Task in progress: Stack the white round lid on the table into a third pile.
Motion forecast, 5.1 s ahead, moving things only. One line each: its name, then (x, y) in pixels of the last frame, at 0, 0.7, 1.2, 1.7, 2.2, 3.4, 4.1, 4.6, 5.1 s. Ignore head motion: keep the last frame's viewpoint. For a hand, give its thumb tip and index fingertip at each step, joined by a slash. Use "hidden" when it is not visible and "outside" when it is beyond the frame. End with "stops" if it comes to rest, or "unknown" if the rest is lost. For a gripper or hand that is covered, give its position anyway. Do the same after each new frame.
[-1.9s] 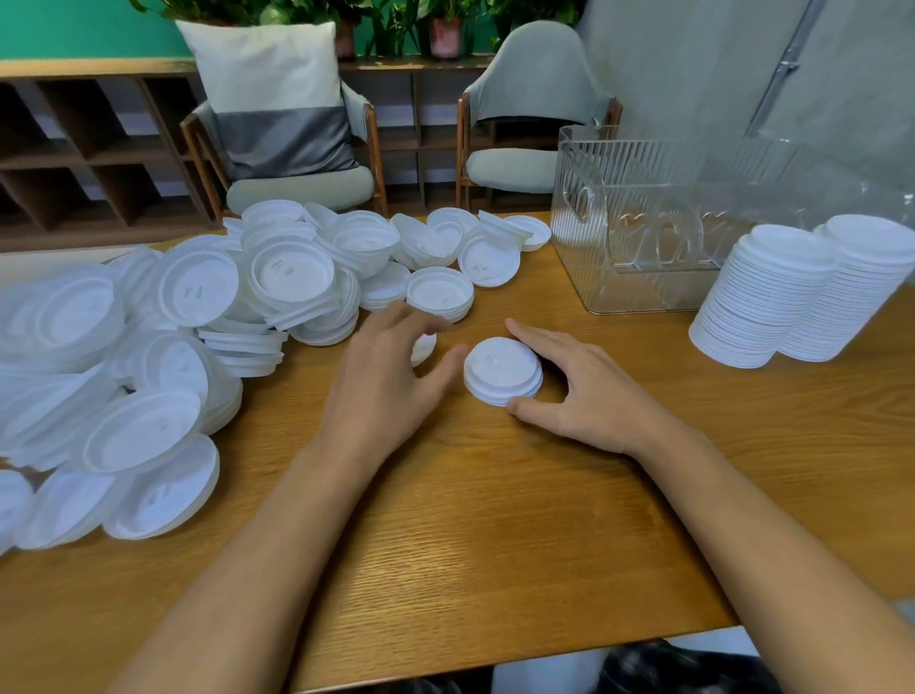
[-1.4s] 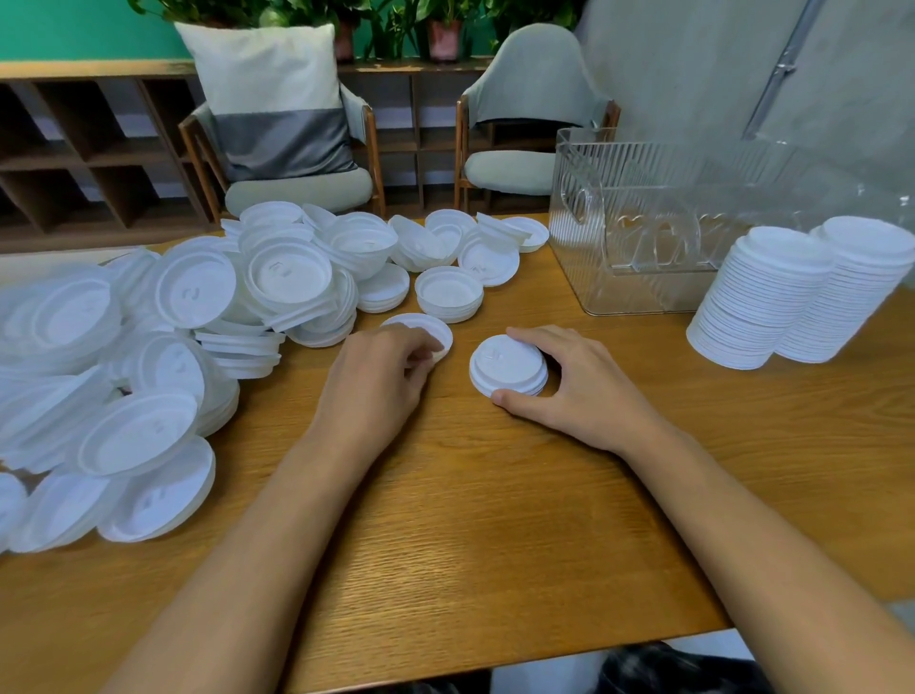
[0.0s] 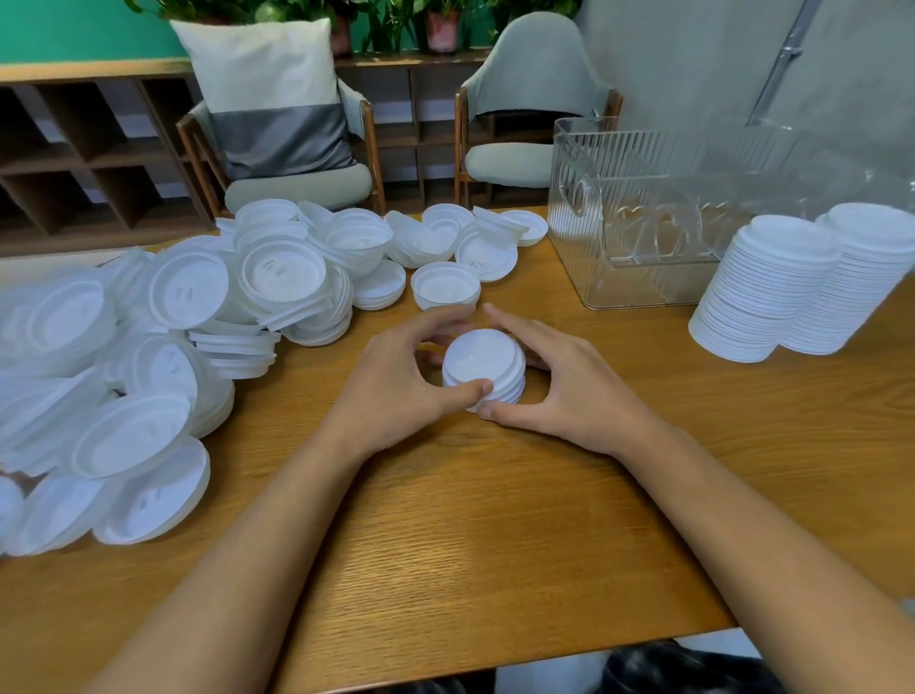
short stack of white lids: (486, 381) (483, 377) (486, 375) (499, 361) (502, 360) (494, 364) (499, 358) (500, 358) (501, 370)
white round lid: (445, 283) (445, 283) (445, 283) (439, 286) (430, 293) (488, 353) (493, 348) (498, 348) hidden
white round lid: hidden hidden hidden hidden hidden (415, 307) (415, 310) (447, 303) (489, 338)
left hand: (486, 389)/(476, 311) (494, 399)/(482, 315) (489, 353)/(476, 315) (434, 324)/(449, 309) (438, 320)/(433, 289) (512, 376)/(486, 325) (422, 340)/(429, 307) (447, 308)/(441, 273) (479, 333)/(481, 305)
right hand: (482, 412)/(488, 304) (485, 413)/(489, 323) (476, 413)/(485, 330) (485, 387)/(501, 315) (487, 387)/(504, 318) (482, 406)/(500, 311) (487, 389)/(505, 307) (487, 389)/(507, 308) (483, 391)/(500, 294)

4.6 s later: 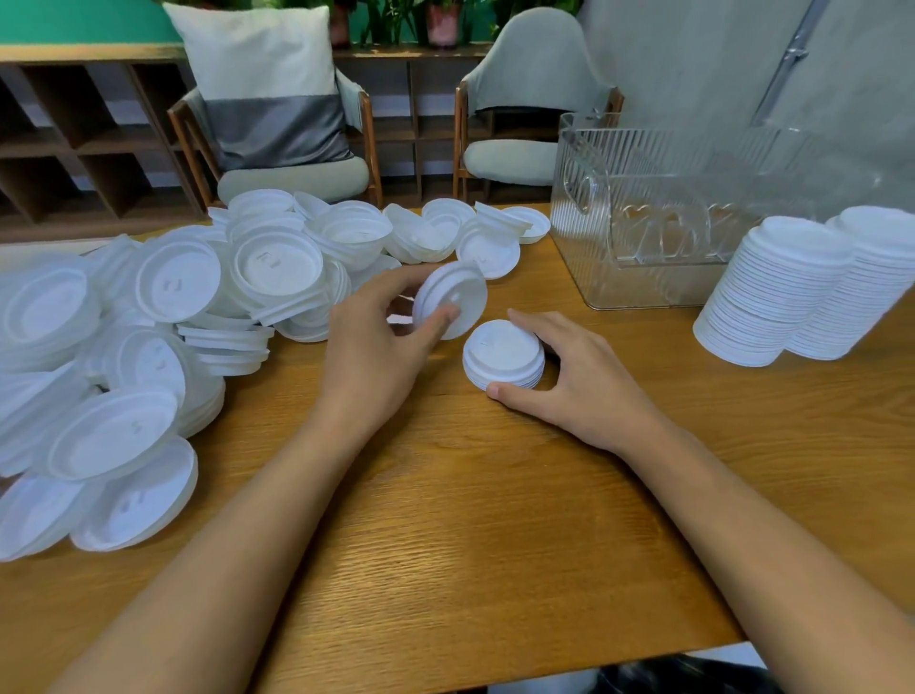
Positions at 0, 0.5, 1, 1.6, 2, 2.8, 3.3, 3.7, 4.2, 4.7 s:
short stack of white lids: (503, 358) (504, 370) (497, 361) (499, 361) (502, 359) (509, 358) (503, 363) (501, 355) (502, 360) (521, 349)
white round lid: (450, 301) (493, 337) (497, 347) (499, 348) (500, 348) (511, 345) hidden hidden hidden hidden
white round lid: hidden (410, 316) (410, 316) (410, 316) (413, 318) (463, 305) (498, 337) (503, 339) (502, 344) (518, 333)
left hand: (450, 306)/(444, 269) (482, 332)/(484, 303) (519, 366)/(484, 314) (482, 336)/(462, 308) (427, 341)/(423, 341) (421, 291)/(436, 279) (499, 353)/(488, 311) (518, 362)/(486, 310) (522, 374)/(486, 319) (473, 326)/(474, 306)
right hand: (489, 390)/(510, 307) (485, 392)/(504, 292) (488, 399)/(507, 298) (483, 393)/(506, 306) (488, 381)/(510, 302) (490, 374)/(514, 293) (484, 378)/(509, 296) (483, 390)/(512, 299) (484, 403)/(516, 298) (499, 374)/(522, 297)

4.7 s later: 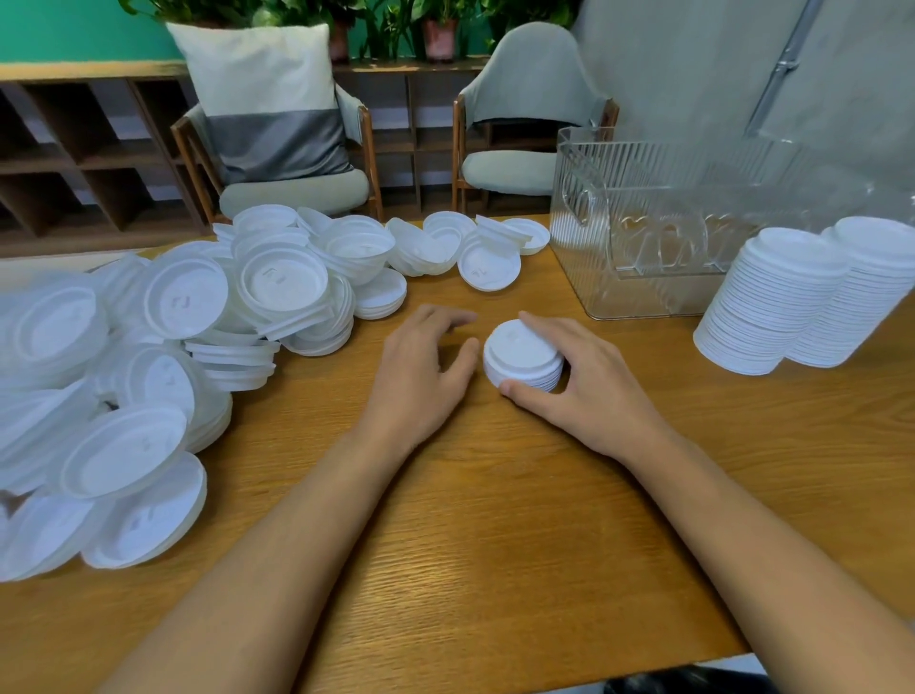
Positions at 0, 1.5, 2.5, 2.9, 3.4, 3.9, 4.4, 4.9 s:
short stack of white lids: (523, 361) (547, 348) (502, 391) (495, 381) (494, 380) (498, 381) (502, 371) (509, 371)
white round lid: (522, 348) (552, 330) hidden hidden hidden hidden hidden hidden
white round lid: hidden (493, 289) (482, 370) (490, 361) (493, 366) (498, 367) (502, 358) (514, 358)
white round lid: hidden (489, 318) (436, 318) (436, 318) (436, 318) (436, 318) (435, 328) (471, 331)
left hand: (475, 339)/(476, 318) (478, 334)/(473, 315) (473, 357)/(472, 340) (515, 396)/(475, 328) (520, 387)/(481, 343) (484, 352)/(471, 332) (439, 349)/(428, 342) (459, 335)/(450, 300)
right hand: (502, 386)/(523, 309) (523, 371)/(549, 304) (485, 422)/(489, 323) (486, 418)/(496, 304) (484, 423)/(500, 315) (479, 415)/(502, 318) (487, 399)/(513, 309) (485, 395)/(513, 293)

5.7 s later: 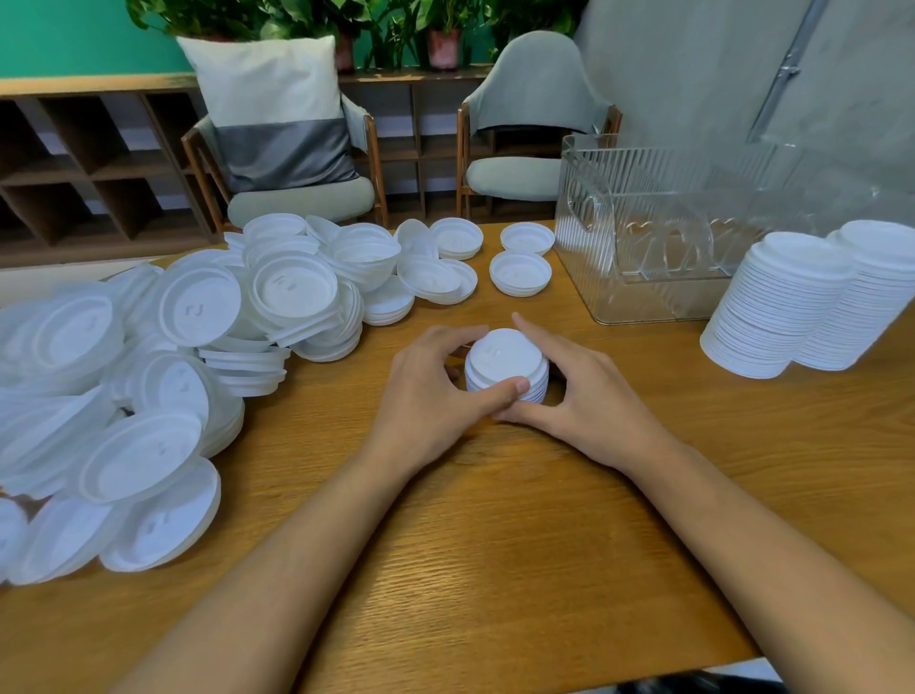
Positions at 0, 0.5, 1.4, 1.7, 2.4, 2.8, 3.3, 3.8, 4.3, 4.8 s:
short stack of white lids: (506, 373) (508, 377) (598, 357) (595, 356) (566, 382) (509, 380) (524, 387) (519, 386) (506, 383) (504, 384)
white round lid: (505, 358) (508, 361) (600, 341) (598, 340) (568, 368) (507, 367) hidden hidden hidden hidden
white round lid: (519, 270) (519, 270) (519, 270) (535, 268) (465, 367) (425, 343) (486, 362) (472, 350) (505, 367) (505, 370)
white round lid: (526, 238) (526, 238) (526, 238) (530, 235) (475, 324) (450, 323) stops
left hand: (522, 380)/(490, 325) (526, 386)/(492, 332) (548, 281)/(535, 234) (557, 277)/(541, 240) (501, 389)/(491, 340) (481, 345)/(457, 289) (530, 397)/(471, 359) (488, 372)/(470, 331) (526, 393)/(492, 353) (530, 397)/(493, 349)
right hand: (493, 414)/(515, 306) (496, 407)/(523, 314) (576, 383)/(597, 311) (575, 382)/(593, 313) (549, 415)/(558, 334) (495, 412)/(501, 333) (493, 414)/(495, 344) (491, 412)/(499, 333) (489, 419)/(505, 315) (487, 427)/(506, 325)

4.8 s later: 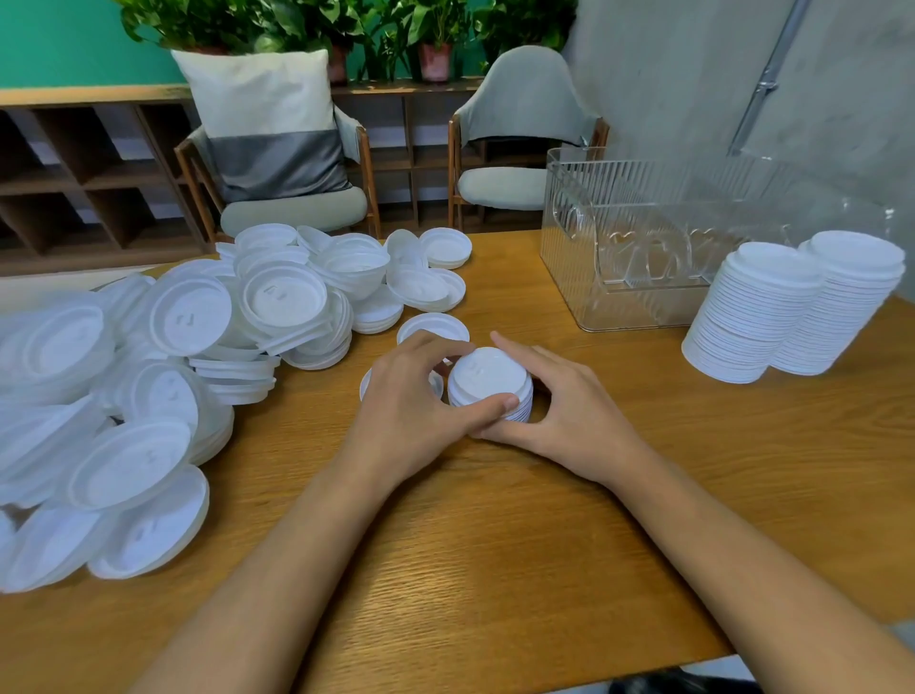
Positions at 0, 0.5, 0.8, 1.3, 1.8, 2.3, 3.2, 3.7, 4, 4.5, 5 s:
short stack of white lids: (490, 391) (496, 390) (501, 387) (509, 386) (509, 387) (509, 396) (490, 394) (491, 395) (489, 397) (465, 396) (469, 402)
white round lid: (490, 376) (496, 374) (501, 371) (509, 370) (509, 371) hidden hidden hidden hidden hidden hidden
white round lid: (433, 332) (433, 332) (440, 347) (450, 350) (452, 317) (486, 359) (487, 376) (484, 381) (478, 389) (441, 389) (464, 392)
white round lid: (395, 385) (395, 385) (395, 385) (395, 385) (395, 385) (395, 385) (395, 385) (395, 385) (384, 400) (364, 369) (417, 358)
left hand: (514, 402)/(479, 356) (471, 356)/(455, 335) (441, 386)/(440, 369) (435, 366)/(439, 359) (441, 354)/(434, 304) (490, 381)/(466, 346) (524, 403)/(484, 353) (526, 405)/(477, 360) (444, 403)/(414, 349) (424, 376)/(377, 312) (461, 379)/(406, 337)
right hand: (473, 433)/(492, 333) (475, 418)/(499, 331) (483, 413)/(506, 329) (491, 415)/(511, 328) (489, 414)/(509, 323) (484, 415)/(500, 321) (473, 438)/(489, 327) (478, 443)/(489, 333) (472, 432)/(490, 332) (446, 429)/(466, 333) (448, 423)/(473, 321)

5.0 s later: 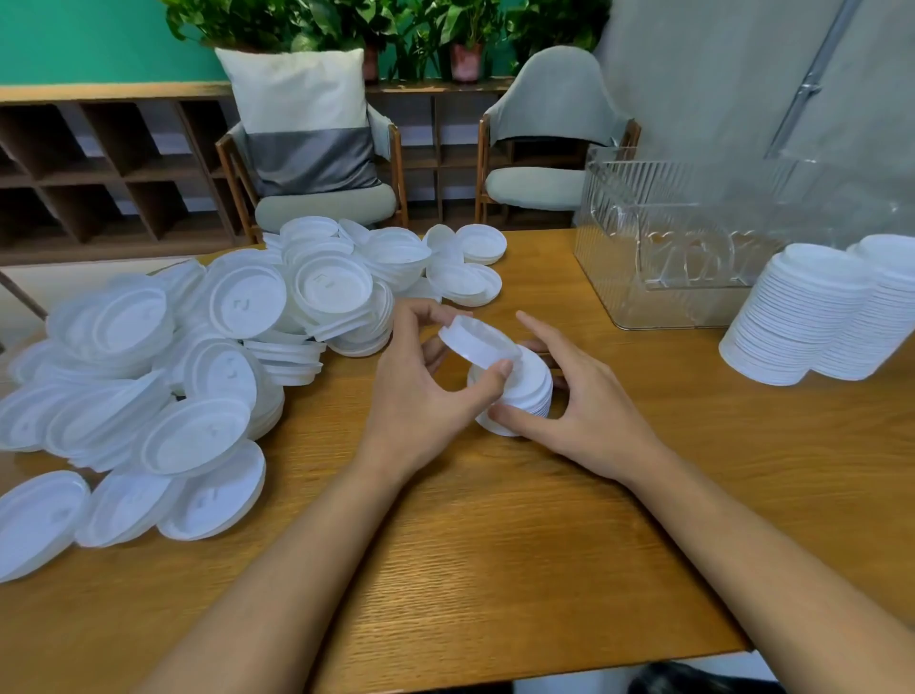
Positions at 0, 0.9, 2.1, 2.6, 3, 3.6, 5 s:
short stack of white lids: (512, 392) (508, 385) (557, 355) (553, 353) (553, 353) (540, 373) (526, 381)
white round lid: (479, 342) (509, 365) (561, 339) (557, 336) (558, 335) (540, 355) hidden
white round lid: (457, 278) (457, 278) (457, 278) (462, 270) (477, 293) (456, 331) (526, 361)
white round lid: (482, 288) (482, 288) (482, 288) (482, 288) (504, 314) (465, 346) (465, 346)
left hand: (510, 367)/(456, 326) (526, 385)/(494, 344) (473, 353)/(482, 313) (482, 310)/(485, 288) (470, 336)/(480, 331) (476, 344)/(459, 328) (544, 390)/(517, 334)
right hand: (492, 411)/(516, 314) (499, 416)/(511, 326) (532, 380)/(564, 312) (530, 377)/(560, 318) (530, 378)/(559, 315) (521, 399)/(538, 326) (510, 418)/(525, 321)

